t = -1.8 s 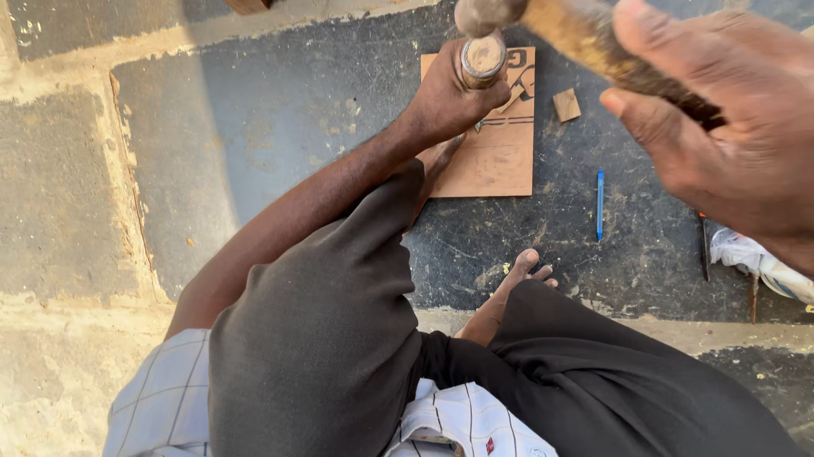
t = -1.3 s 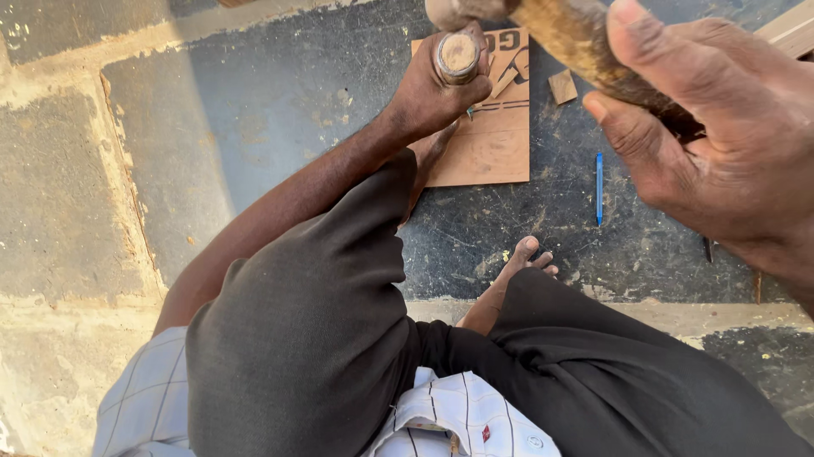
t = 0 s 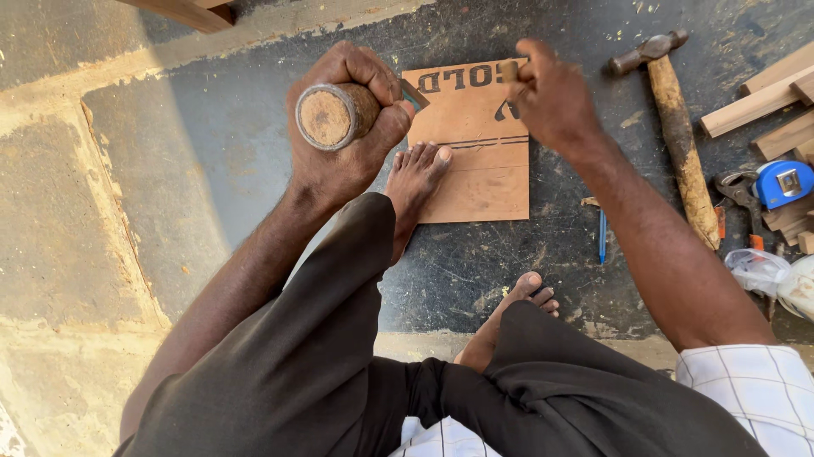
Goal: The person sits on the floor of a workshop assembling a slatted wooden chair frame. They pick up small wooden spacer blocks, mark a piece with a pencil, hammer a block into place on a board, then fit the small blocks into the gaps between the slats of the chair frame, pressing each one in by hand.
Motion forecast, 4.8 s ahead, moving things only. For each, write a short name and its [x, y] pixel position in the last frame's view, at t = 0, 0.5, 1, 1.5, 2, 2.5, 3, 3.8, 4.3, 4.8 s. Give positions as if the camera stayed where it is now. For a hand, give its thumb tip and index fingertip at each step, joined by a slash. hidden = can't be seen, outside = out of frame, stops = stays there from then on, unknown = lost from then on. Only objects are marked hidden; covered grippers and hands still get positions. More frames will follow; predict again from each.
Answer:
wooden-handled ball-peen hammer: [677, 127] [677, 127] [677, 127] [674, 96] [680, 88] [658, 93] [657, 76] [609, 135] [635, 112] [654, 100]
wooden-handled chisel: [359, 108] [421, 75] [477, 90] [488, 87] [482, 82] [473, 86] [469, 86] [467, 86] [483, 76] [478, 83]
left hand: [407, 102]/[384, 105] [475, 85]/[454, 87] [511, 106]/[501, 87] [521, 110]/[507, 69] [513, 103]/[501, 66] [502, 104]/[497, 81] [500, 102]/[494, 79] [498, 101]/[490, 81] [523, 86]/[514, 82] [517, 91]/[507, 88]
right hand: [507, 83]/[517, 56] [470, 153]/[469, 139] [627, 119]/[670, 87] [687, 116]/[717, 83] [693, 124]/[702, 89] [666, 117]/[681, 76] [664, 101]/[668, 74] [622, 112]/[615, 87] [645, 111]/[637, 115] [656, 111]/[650, 117]

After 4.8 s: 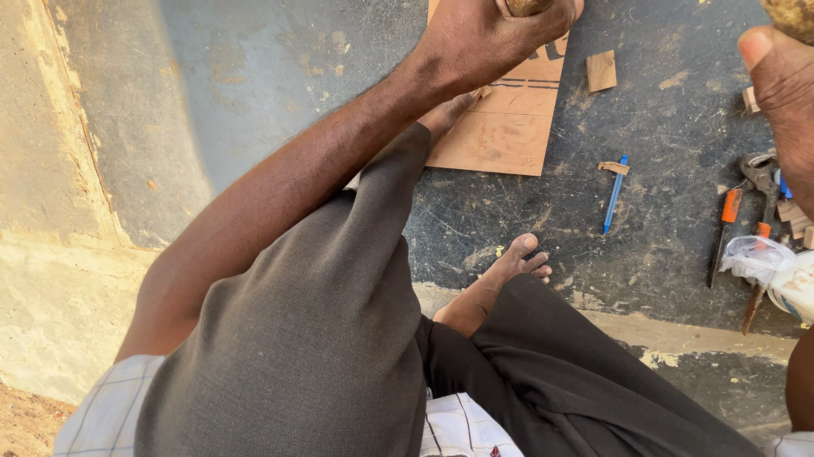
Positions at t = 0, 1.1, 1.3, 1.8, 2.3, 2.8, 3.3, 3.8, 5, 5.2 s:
wooden-handled ball-peen hammer: [791, 13] [772, 19] [774, 15] [786, 10] [796, 7] [786, 10] [774, 13] [780, 33] [801, 42] [804, 43]
wooden-handled chisel: [527, 8] [514, 9] [523, 1] [521, 8] [498, 31] [510, 10] [513, 12] [511, 13] [498, 40] [504, 42]
left hand: [571, 23]/[556, 22] [551, 25]/[537, 24] [560, 21]/[557, 12] [566, 19]/[552, 23] [538, 18]/outside [551, 24]/[537, 16] [545, 31]/[536, 11] [538, 38]/[530, 16] [528, 2]/[514, 18] [546, 4]/[523, 30]
right hand: [724, 67]/[708, 79] [721, 66]/[708, 80] [719, 66]/[706, 80] [723, 58]/[710, 73] [724, 55]/[713, 70] [721, 53]/[709, 71] [687, 68]/[685, 77] [646, 59]/[643, 76] [715, 64]/[701, 90] [716, 64]/[700, 77]

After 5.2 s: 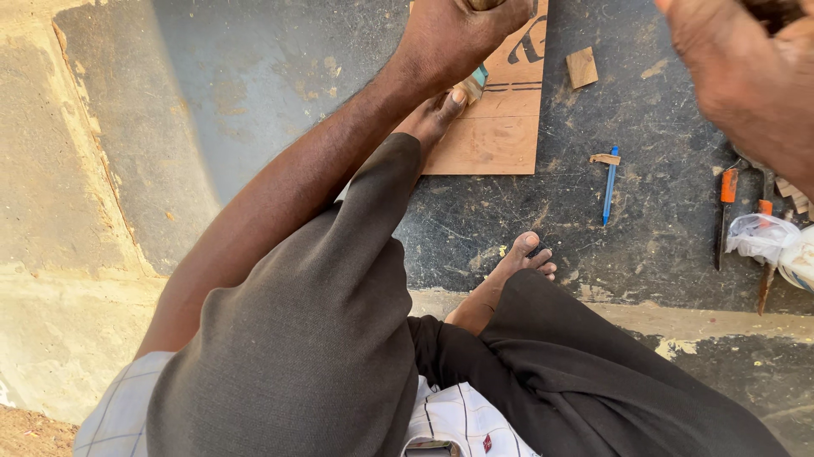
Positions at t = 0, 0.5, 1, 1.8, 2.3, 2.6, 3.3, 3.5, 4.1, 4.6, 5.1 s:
wooden-handled ball-peen hammer: [769, 13] [701, 45] [646, 61] [661, 11] [587, 102] [679, 234] hidden hidden hidden hidden hidden
wooden-handled chisel: [480, 44] [488, 32] [478, 61] [461, 45] [496, 27] [632, 173] [614, 266] [609, 288] stops
thin trimmed wooden spacer: [469, 90] hidden hidden hidden hidden [468, 90] [472, 91] [473, 91] outside outside outside
left hand: [522, 4]/[503, 32] [527, 42]/[512, 33] [527, 62]/[509, 61] [506, 59]/[494, 52] outside/[521, 10] [470, 108]/[484, 55] [493, 97]/[499, 80] [463, 101]/[466, 91] outside outside outside
right hand: [689, 42]/[676, 57] [691, 70]/[664, 47] [644, 103]/[656, 36] [618, 74]/outside [554, 125]/[584, 89] [617, 221]/[653, 204] [540, 137]/[557, 99] [487, 125]/[487, 102] outside outside outside

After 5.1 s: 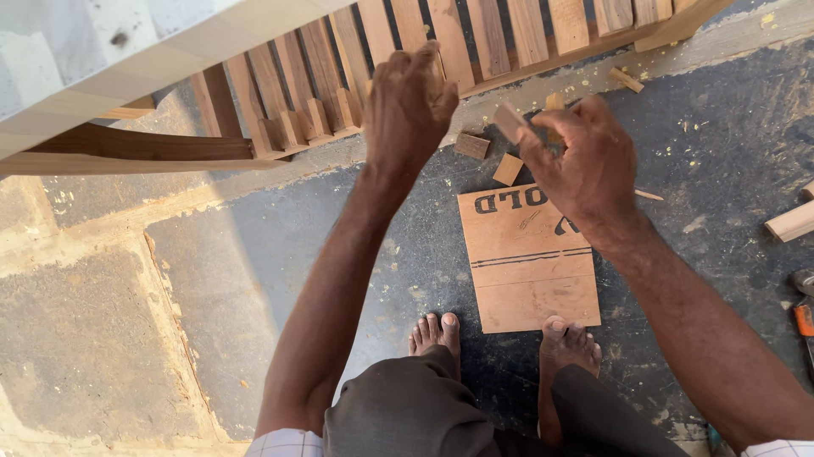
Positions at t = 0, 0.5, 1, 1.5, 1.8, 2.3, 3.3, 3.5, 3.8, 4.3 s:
thin trimmed wooden spacer: [555, 107] [554, 135] [546, 149] [537, 156] [533, 158] [543, 163] [634, 53] [615, 51] stops
small wooden block: [510, 123] [444, 176] stops
small light wooden block: hidden [314, 114] [413, 214] [407, 242] stops
small wooden block: [435, 70] [371, 221] stops
small wooden block: hidden [289, 127] [289, 127] [329, 163] [337, 162] [350, 162] stops
small pale wooden block: hidden hidden [272, 134] [272, 134] [269, 152] [277, 195] [419, 319] stops
left hand: [446, 86]/[429, 42] [432, 101]/[386, 58] [397, 152]/[374, 129] [372, 154]/[363, 145] [317, 142]/[316, 136] [310, 191]/[308, 186] [589, 58]/[594, 22] [573, 60]/[572, 22] [587, 64]/[583, 34] [582, 52]/[589, 33]
right hand: [531, 130]/[546, 119] [543, 158]/[541, 146] [535, 172]/[533, 160] [525, 179]/[524, 166] [523, 181]/[520, 168] [540, 182]/[556, 154] [636, 78]/[643, 72] [612, 78]/[622, 73] [613, 74]/[621, 72] [606, 74]/[628, 59]

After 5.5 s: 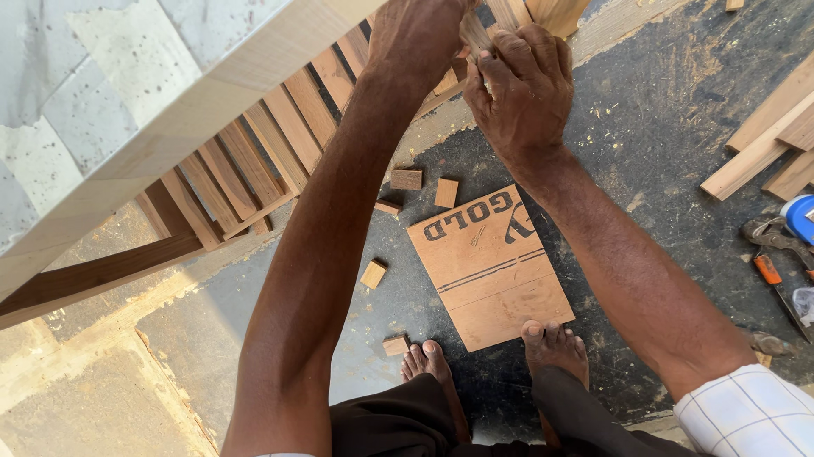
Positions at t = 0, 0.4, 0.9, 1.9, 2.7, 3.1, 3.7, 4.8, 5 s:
thin trimmed wooden spacer: hidden hidden hidden hidden hidden hidden [505, 47] [474, 77] [473, 79]
light wooden slat: [446, 79] [446, 79] [441, 66] [439, 59] [440, 61] [443, 63] stops
left hand: [468, 40]/[463, 1] [465, 34]/outside [460, 71]/[446, 22] [453, 97]/[427, 38] [429, 79]/[429, 36] [433, 77]/[450, 29] [435, 84]/[455, 46] [434, 79]/[453, 39] [436, 82]/[452, 39]
right hand: [479, 64]/[486, 62] [479, 66]/[487, 64] [485, 67]/[490, 64] [487, 65]/[492, 63] [487, 63]/[491, 62] [495, 66]/[493, 59] [504, 64]/[518, 54] [476, 100]/[487, 97] [472, 100]/[486, 95]

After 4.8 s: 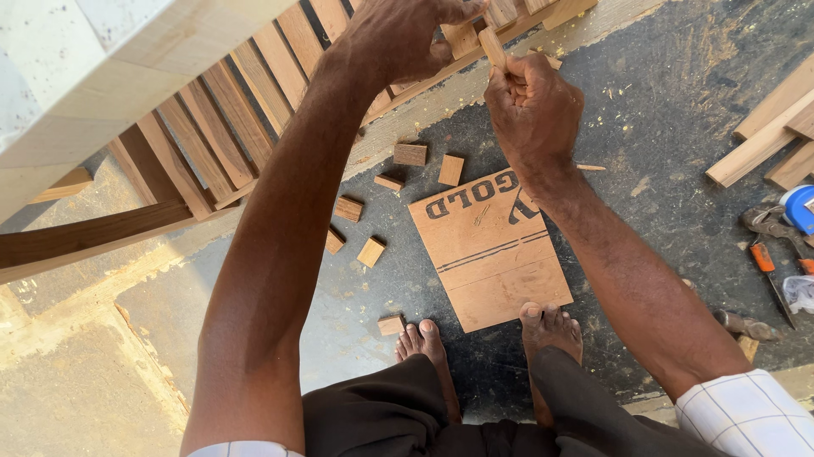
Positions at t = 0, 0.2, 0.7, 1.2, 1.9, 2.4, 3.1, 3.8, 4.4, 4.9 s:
thin trimmed wooden spacer: [492, 48] [491, 49] [492, 44] [482, 47] [519, 17] [522, 20] [526, 24] [492, 51] [486, 42] [486, 42]
left hand: [447, 50]/[470, 8] [450, 53]/[469, 8] [454, 53]/[469, 4] [439, 58]/[466, 15] [439, 56]/[474, 5] [447, 59]/[486, 16] [463, 55]/[484, 22] [464, 54]/[473, 20] [462, 46]/[474, 13] [465, 55]/[483, 10]
right hand: [493, 72]/[504, 70] [489, 73]/[503, 68] [489, 66]/[502, 60] [487, 72]/[497, 62] [526, 39]/[535, 28] [522, 42]/[533, 36] [522, 46]/[533, 18] [494, 73]/[498, 66] [487, 65]/[492, 57] [486, 67]/[491, 57]

